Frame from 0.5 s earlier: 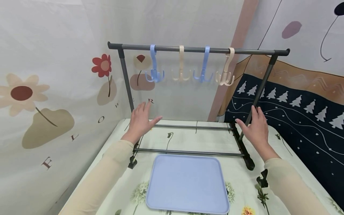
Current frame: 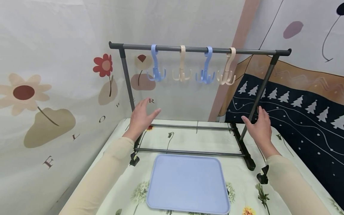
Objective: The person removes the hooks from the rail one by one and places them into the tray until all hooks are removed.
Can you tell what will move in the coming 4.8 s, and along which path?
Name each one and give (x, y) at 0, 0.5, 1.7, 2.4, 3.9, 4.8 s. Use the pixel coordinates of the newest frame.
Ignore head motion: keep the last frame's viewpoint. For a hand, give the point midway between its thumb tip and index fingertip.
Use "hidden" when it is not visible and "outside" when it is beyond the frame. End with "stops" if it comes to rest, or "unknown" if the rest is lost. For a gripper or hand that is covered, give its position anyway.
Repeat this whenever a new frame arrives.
left hand: (149, 103) (146, 99) (141, 92) (138, 77) (149, 58) (154, 60)
right hand: (249, 111) (249, 112) (247, 119) stops

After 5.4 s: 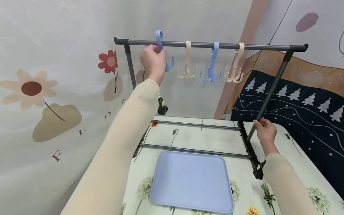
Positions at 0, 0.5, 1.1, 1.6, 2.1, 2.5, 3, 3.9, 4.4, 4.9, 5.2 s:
blue four-prong hook: (164, 56) (158, 64) (169, 89) (187, 110) (197, 127) (204, 142) (207, 153) (208, 158) stops
left hand: (158, 48) (153, 57) (164, 84) (183, 106) (193, 124) (200, 138) (203, 149) (204, 155) (200, 150) (194, 133) (190, 121)

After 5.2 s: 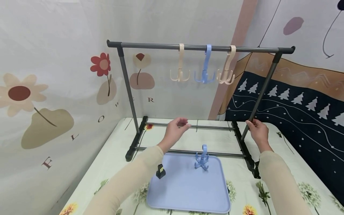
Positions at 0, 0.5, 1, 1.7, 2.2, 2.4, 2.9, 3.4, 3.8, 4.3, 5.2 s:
beige four-prong hook: (181, 66) (181, 66) (181, 66) (181, 66) (181, 66) (181, 66) (181, 66) (182, 63) (182, 64) (182, 59) (174, 62)
left hand: (185, 123) (177, 103) (173, 89) (174, 73) (176, 62) (176, 60) (177, 60) (178, 62) (177, 63) (176, 58) (169, 59)

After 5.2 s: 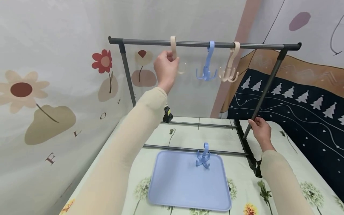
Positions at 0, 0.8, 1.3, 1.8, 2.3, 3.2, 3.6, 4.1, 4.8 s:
beige four-prong hook: (176, 59) (174, 80) (174, 97) (177, 113) (178, 127) (179, 150) (179, 153) (179, 156) (178, 157)
left hand: (171, 55) (169, 77) (170, 96) (173, 111) (173, 125) (175, 146) (175, 149) (175, 152) (169, 147)

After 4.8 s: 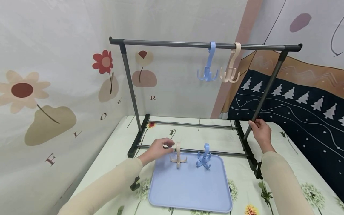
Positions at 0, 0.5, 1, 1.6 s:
left hand: (170, 148) (157, 131) (139, 117) (127, 100)
right hand: (248, 121) (248, 122) (250, 124) (247, 108)

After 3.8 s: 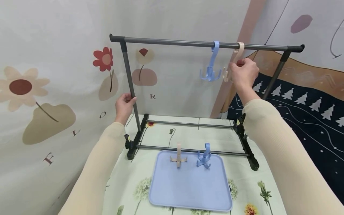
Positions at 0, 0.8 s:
pinkish-beige four-prong hook: (233, 63) (237, 57)
right hand: (230, 60) (235, 52)

